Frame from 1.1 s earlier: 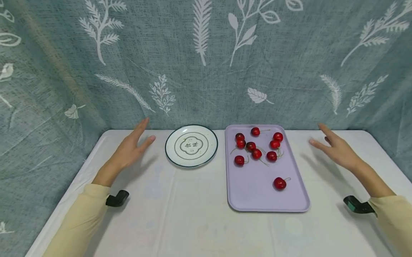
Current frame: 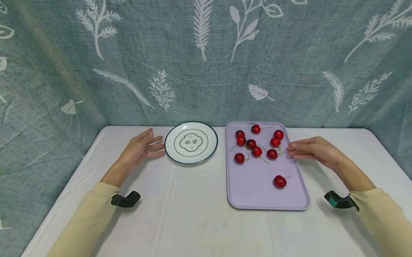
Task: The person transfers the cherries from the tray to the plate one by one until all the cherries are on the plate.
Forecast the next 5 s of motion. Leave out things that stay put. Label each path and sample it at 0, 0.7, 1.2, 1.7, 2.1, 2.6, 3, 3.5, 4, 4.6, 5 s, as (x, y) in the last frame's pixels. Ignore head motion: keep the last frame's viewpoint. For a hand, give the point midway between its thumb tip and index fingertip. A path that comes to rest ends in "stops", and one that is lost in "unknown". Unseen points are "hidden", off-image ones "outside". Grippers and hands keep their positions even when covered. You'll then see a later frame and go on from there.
red cherry: (272, 154) (272, 154) (272, 155) (273, 154) (267, 146) (251, 133) (235, 131) (209, 126) (193, 122) (184, 131) (180, 133)
left hand: (146, 130) (157, 139) (159, 142) stops
right hand: (280, 145) (273, 146) (273, 146) (273, 142) (268, 135) (255, 124) (238, 123) (212, 119) (196, 117) (185, 128) (183, 133)

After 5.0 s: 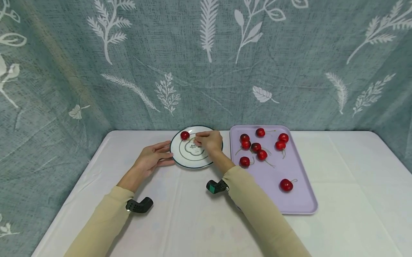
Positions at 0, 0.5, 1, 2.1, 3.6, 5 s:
right hand: (188, 136) (187, 139) (187, 138) (201, 105) (287, 160) (281, 182)

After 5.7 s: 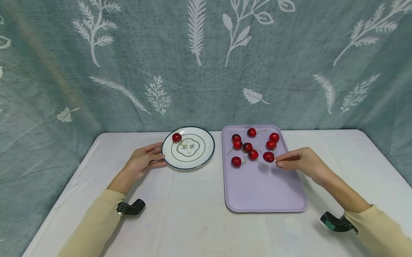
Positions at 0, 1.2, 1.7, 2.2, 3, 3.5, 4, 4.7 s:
red cherry: (268, 157) (224, 133) (209, 127) (196, 125) (184, 130) stops
right hand: (266, 162) (223, 139) (208, 133) (193, 131) (182, 136) (181, 137) (183, 138) (190, 127)

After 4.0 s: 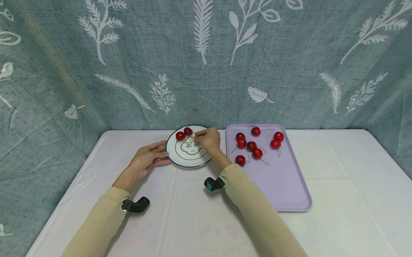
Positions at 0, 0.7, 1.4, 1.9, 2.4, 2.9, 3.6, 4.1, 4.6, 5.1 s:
red cherry: (276, 143) (276, 143) (276, 143) (276, 143) (276, 143) (276, 143) (277, 142) (272, 131) (256, 123) (240, 120)
right hand: (187, 137) (194, 127) (233, 122) (261, 129) (270, 143) (269, 150) (268, 149) (266, 137) (250, 129) (234, 128)

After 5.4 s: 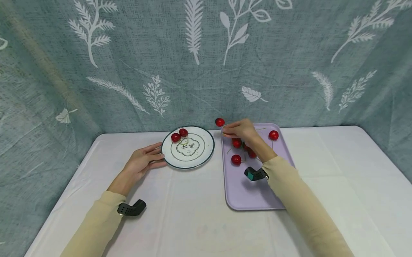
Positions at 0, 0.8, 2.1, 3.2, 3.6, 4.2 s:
red cherry: (220, 122) (200, 127) (190, 132) stops
right hand: (215, 129) (196, 133) (186, 138) (195, 131) (218, 123) (252, 121)

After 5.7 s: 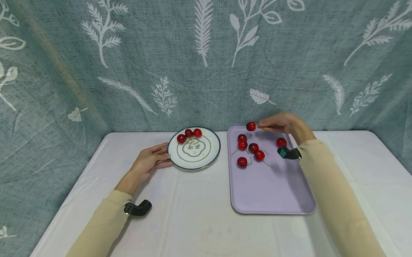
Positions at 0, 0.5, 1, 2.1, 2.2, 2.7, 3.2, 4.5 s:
red cherry: (251, 126) (247, 118) (231, 119) (209, 131) (208, 132) (202, 134) (201, 134) (205, 137)
right hand: (249, 124) (243, 121) (227, 124) (204, 135) (203, 135) (197, 138) (195, 140) (235, 129)

